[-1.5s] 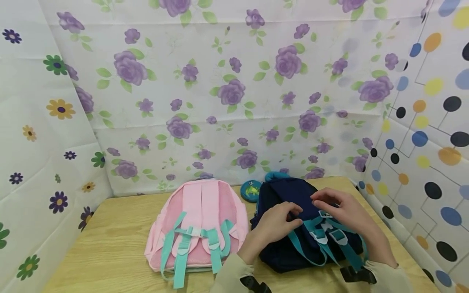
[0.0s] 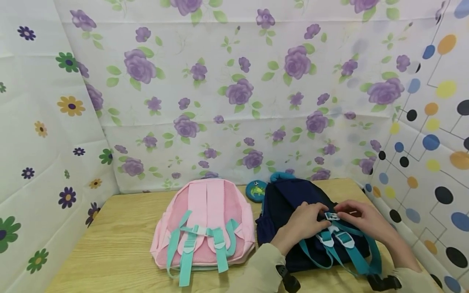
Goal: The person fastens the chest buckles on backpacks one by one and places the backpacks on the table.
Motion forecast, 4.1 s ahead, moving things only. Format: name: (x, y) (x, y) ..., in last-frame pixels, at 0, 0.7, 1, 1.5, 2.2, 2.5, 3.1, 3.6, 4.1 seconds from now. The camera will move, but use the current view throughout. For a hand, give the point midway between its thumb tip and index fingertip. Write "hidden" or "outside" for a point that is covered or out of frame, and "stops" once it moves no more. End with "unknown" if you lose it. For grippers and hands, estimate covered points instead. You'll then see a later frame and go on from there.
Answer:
left hand: (325, 214) (322, 215) (316, 215) (305, 225) stops
right hand: (330, 209) (331, 210) (329, 214) (326, 219) (325, 225) (324, 226) (323, 226) (315, 229) (311, 229)

